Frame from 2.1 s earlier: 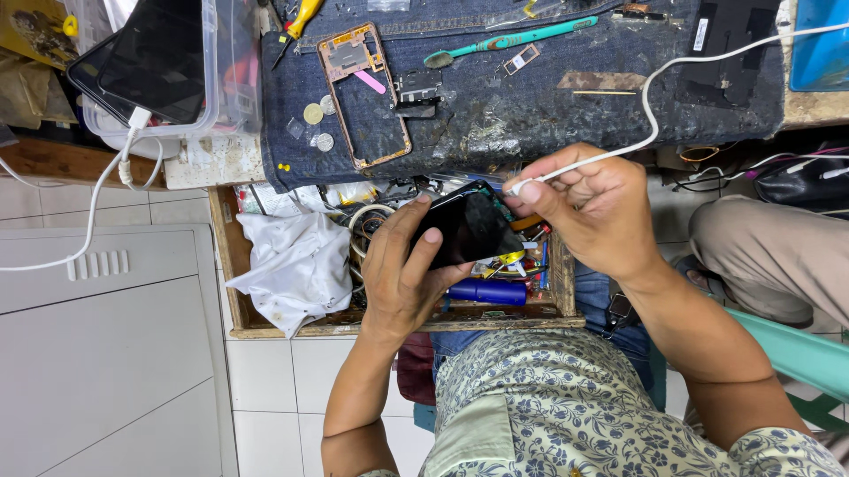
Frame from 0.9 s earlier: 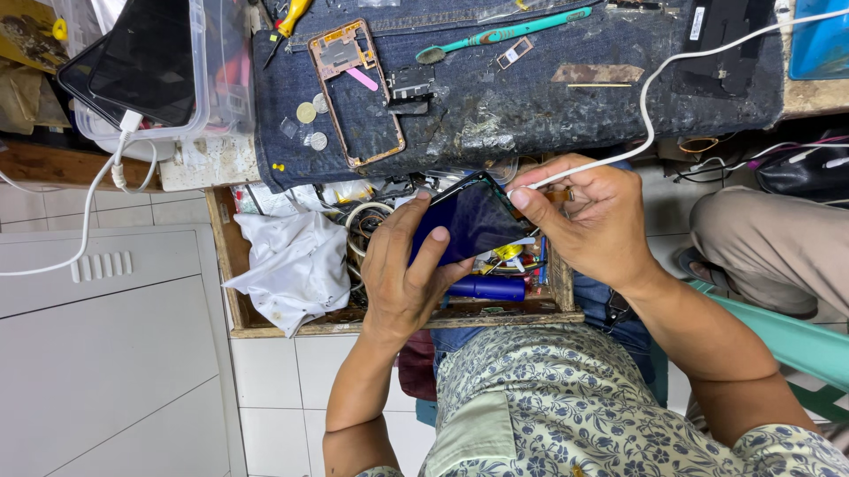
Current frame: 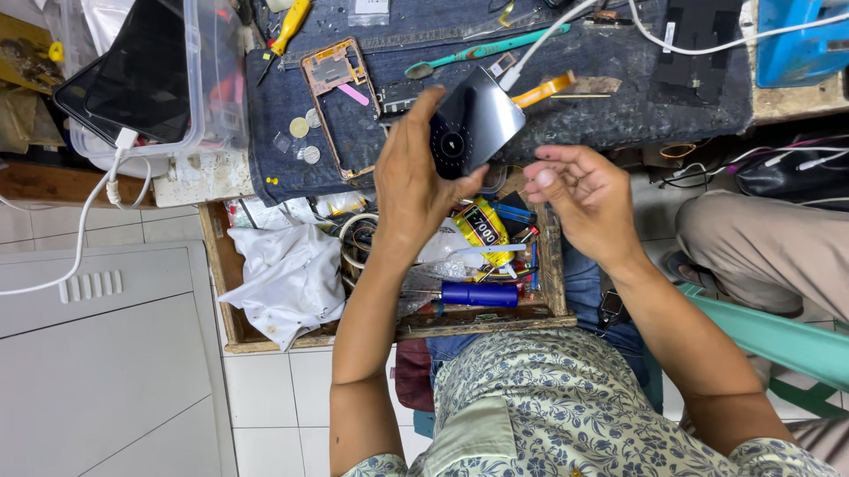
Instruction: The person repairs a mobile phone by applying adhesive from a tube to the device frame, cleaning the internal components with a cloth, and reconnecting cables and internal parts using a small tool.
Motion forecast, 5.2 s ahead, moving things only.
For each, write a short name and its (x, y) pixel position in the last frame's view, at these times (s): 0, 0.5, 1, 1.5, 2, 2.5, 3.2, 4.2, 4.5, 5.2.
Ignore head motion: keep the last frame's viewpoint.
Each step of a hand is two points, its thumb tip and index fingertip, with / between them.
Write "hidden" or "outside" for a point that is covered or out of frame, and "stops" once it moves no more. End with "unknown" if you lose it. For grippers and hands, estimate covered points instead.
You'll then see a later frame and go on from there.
opened phone body with battery and orange flex cable: (472, 122) (460, 120) (461, 122) (459, 120) (458, 128) (418, 141) stops
black phone display panel: (472, 125) (459, 119) (458, 118) (456, 117) (444, 103) (429, 90) (430, 90) hidden hidden hidden
white charging cable: (573, 16) (562, 34) (486, 41) stops
left hand: (480, 173)/(435, 87) (454, 168)/(440, 70) (456, 173)/(437, 70) (453, 172)/(434, 71) (453, 154)/(413, 48) (434, 129)/(393, 33) (439, 124)/(383, 24) unknown
right hand: (543, 173)/(538, 151) (539, 113)/(531, 102) (506, 111)/(505, 97) (504, 110)/(507, 99) (536, 77)/(526, 76) (452, 169)/(441, 163) (421, 169)/(419, 168) (462, 233)/(468, 225) (477, 238)/(482, 227) (447, 187)/(427, 146)

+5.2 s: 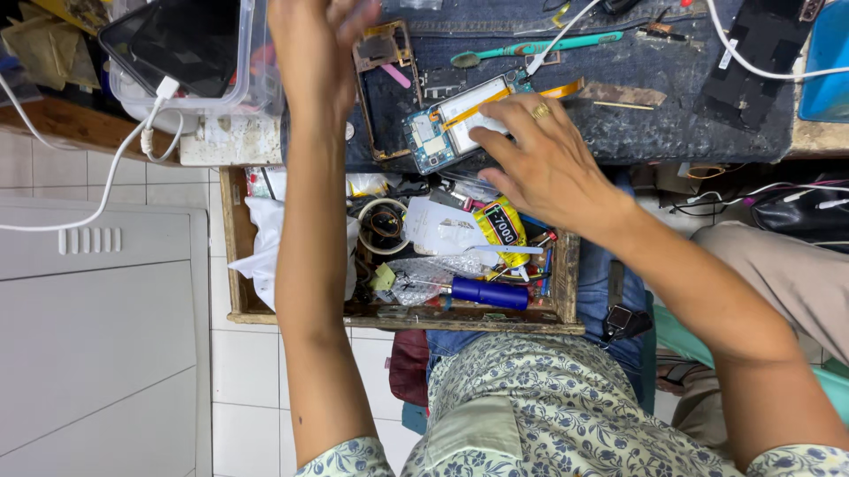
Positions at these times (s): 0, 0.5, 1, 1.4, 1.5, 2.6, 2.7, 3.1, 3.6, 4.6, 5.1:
opened phone body with battery and orange flex cable: (467, 122) (467, 122) (457, 128) (453, 126) (462, 125) (508, 94) (510, 101) (514, 103) (519, 101) (482, 118) (488, 133)
left hand: (336, 1)/outside (432, 201)/(443, 196) (424, 161)/(439, 161) (490, 166)/(437, 79) (494, 168)/(447, 72) (536, 135)/(469, 60) (535, 134)/(470, 61) (534, 131)/(472, 64) (535, 130)/(477, 63) (527, 154)/(490, 70) (522, 182)/(488, 88)
right hand: (488, 177)/(476, 133) (536, 148)/(491, 55) (504, 150)/(450, 74) (506, 161)/(484, 98) (519, 137)/(519, 113) (553, 136)/(551, 111) (556, 140)/(553, 110) (556, 139)/(552, 106) (555, 134)/(558, 114) outside unknown

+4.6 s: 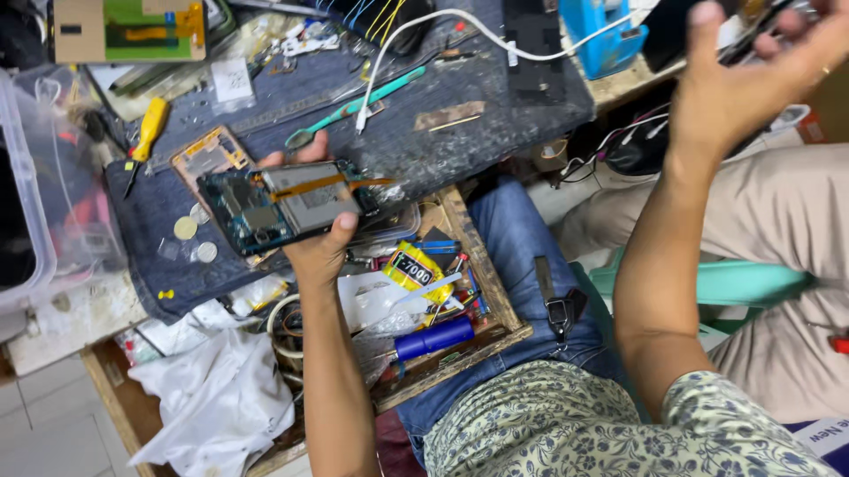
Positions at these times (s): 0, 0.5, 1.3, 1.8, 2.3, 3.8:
opened phone body with battery and orange flex cable: (285, 203) (306, 210) (312, 206) (308, 202) (297, 202) (297, 201)
left hand: (357, 210)/(284, 154) (371, 235)/(291, 169) (370, 239)/(298, 159) (359, 242)/(295, 156) (343, 246)/(286, 157) (341, 245)/(283, 158)

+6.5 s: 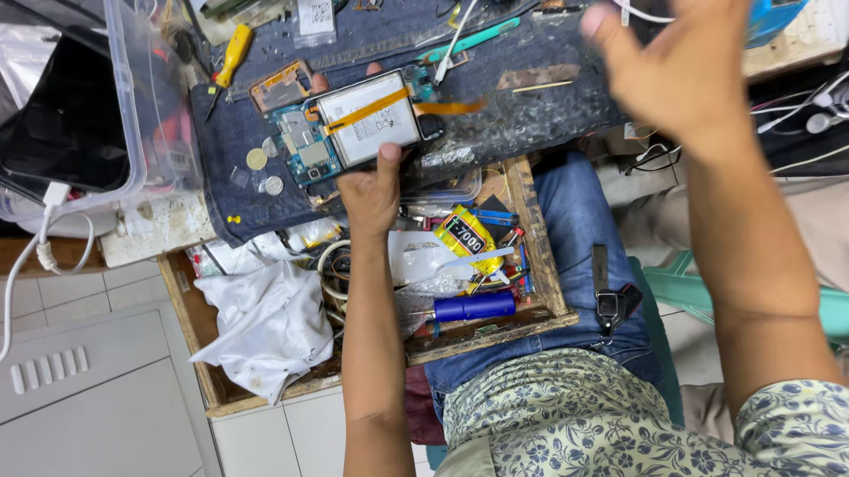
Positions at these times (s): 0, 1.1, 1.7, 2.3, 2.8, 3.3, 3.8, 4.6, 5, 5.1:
opened phone body with battery and orange flex cable: (353, 125) (361, 111) (400, 105) (398, 106) (401, 104) (420, 89) (368, 114) (331, 114) (351, 103) (345, 104)
thin pale blue plastic pry tool: (478, 257) hidden (445, 147) (427, 153) (424, 156) (426, 160) (406, 162) (413, 127) (428, 120) (428, 117)
left hand: (398, 148)/(321, 89) (384, 137)/(372, 116) (396, 134)/(356, 95) (396, 132)/(356, 96) (400, 130)/(361, 96) (410, 126)/(379, 98) (335, 131)/(345, 104) (334, 169)/(318, 98) (356, 160)/(339, 91) (354, 163)/(335, 86)
right hand: (626, 14)/(628, 6) (479, 276)/(462, 266) (485, 148)/(461, 142) (464, 158)/(446, 141) (453, 165)/(440, 146) (426, 164)/(414, 146) (418, 162)/(415, 162) (405, 137)/(417, 119) (415, 131)/(431, 112) (418, 134)/(428, 108)

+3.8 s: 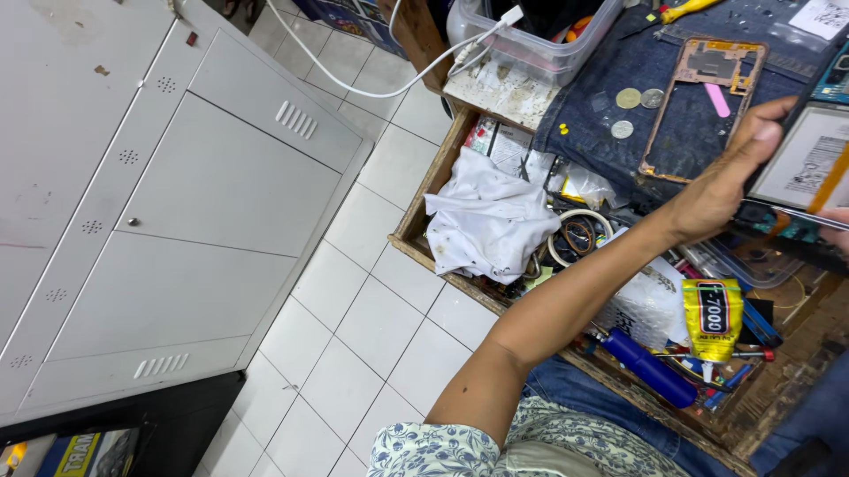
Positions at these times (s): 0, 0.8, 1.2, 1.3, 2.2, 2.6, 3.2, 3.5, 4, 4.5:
opened phone body with battery and orange flex cable: (816, 143) outside outside outside (846, 124) (814, 144) (818, 129) (824, 125) outside (816, 136)
thin pale blue plastic pry tool: (820, 220) outside outside outside outside (818, 346) (810, 333) stops
left hand: (768, 133)/(791, 116) (808, 174)/outside (840, 184)/outside (836, 186)/outside (832, 209)/outside outside/(811, 101) outside/(802, 111) (848, 170)/(801, 109) outside (755, 165)/outside
right hand: (818, 228)/(810, 224) outside outside outside outside (803, 364)/(825, 357) (792, 354)/(809, 349) (790, 360)/(808, 348) unknown

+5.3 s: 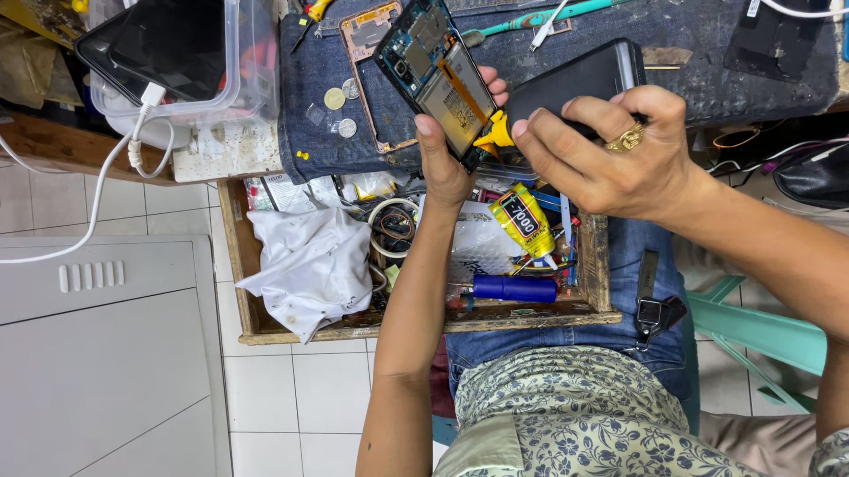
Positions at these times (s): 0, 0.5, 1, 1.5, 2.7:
black bottle with yellow nozzle: (573, 90) (571, 76) (572, 76) (570, 72) (580, 68)
left hand: (416, 125)/(472, 70) (405, 115)/(465, 65) (411, 117)/(466, 68) (414, 120)/(469, 69) (399, 121)/(464, 66)
right hand: (546, 136)/(527, 121) (543, 127)/(523, 111) (541, 122)/(527, 110) (541, 122)/(524, 108) (569, 118)/(549, 95)

